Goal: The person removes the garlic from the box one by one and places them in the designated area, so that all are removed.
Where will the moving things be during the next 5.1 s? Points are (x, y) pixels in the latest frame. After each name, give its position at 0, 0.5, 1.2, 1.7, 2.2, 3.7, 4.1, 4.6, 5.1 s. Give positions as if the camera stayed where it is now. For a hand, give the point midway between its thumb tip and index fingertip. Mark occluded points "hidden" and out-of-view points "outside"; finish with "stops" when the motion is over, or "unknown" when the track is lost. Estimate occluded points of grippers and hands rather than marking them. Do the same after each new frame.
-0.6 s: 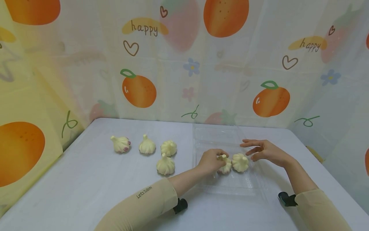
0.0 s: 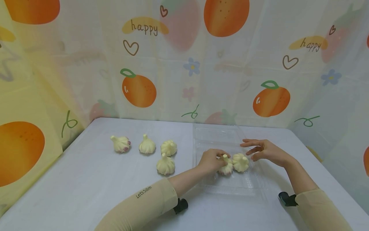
garlic bulb: (226, 166) (228, 166) (227, 166) (224, 163) (217, 155) (185, 142) (176, 143) (164, 145) (152, 145)
left hand: (224, 160) (226, 160) (226, 160) (223, 157) (216, 150) (183, 137) (174, 137) (160, 137) (150, 139)

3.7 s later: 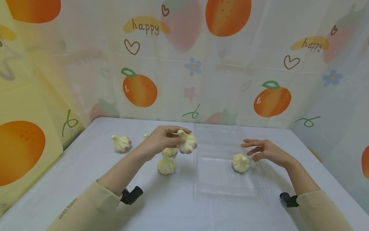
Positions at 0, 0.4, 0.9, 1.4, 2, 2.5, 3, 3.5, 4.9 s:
garlic bulb: (187, 142) (177, 143) (165, 144) (153, 144) (145, 149) (142, 158) (141, 163) (140, 165) (140, 167)
left hand: (185, 137) (175, 136) (161, 137) (151, 139) (143, 144) (142, 153) (141, 157) (141, 160) (140, 156)

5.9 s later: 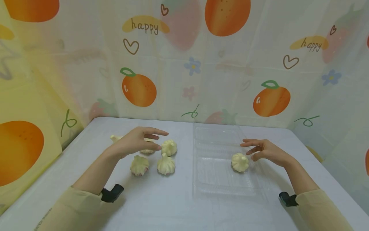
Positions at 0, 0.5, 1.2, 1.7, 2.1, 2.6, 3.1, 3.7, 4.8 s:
left hand: (162, 142) (189, 146) (216, 148) (226, 147) (235, 150) (244, 148) (246, 155) (244, 157) (240, 162)

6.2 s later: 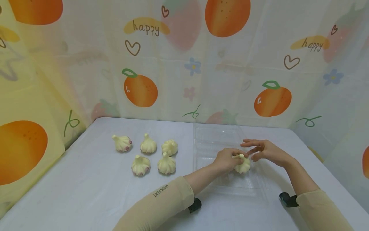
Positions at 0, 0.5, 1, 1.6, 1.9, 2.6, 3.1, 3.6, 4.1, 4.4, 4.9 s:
garlic bulb: (242, 164) (242, 162) (238, 156) (228, 148) (224, 145) (207, 139) (187, 133) (168, 134) (150, 133) (139, 133) (124, 137)
left hand: (242, 159) (241, 156) (236, 150) (225, 142) (220, 140) (203, 132) (183, 127) (163, 129) (145, 127) (134, 126) (119, 131)

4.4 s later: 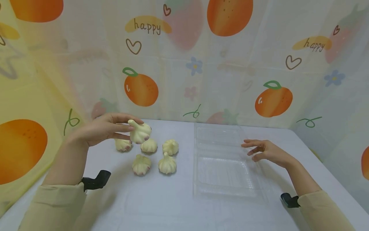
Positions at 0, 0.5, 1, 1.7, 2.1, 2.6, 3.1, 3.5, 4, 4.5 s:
garlic bulb: (140, 132) (125, 137) (119, 144) (117, 151) (116, 156) (116, 158) (116, 159) (116, 158) (112, 161) (112, 161)
left hand: (135, 126) (120, 131) (116, 138) (115, 147) (114, 151) (115, 153) (114, 153) (115, 151) stops

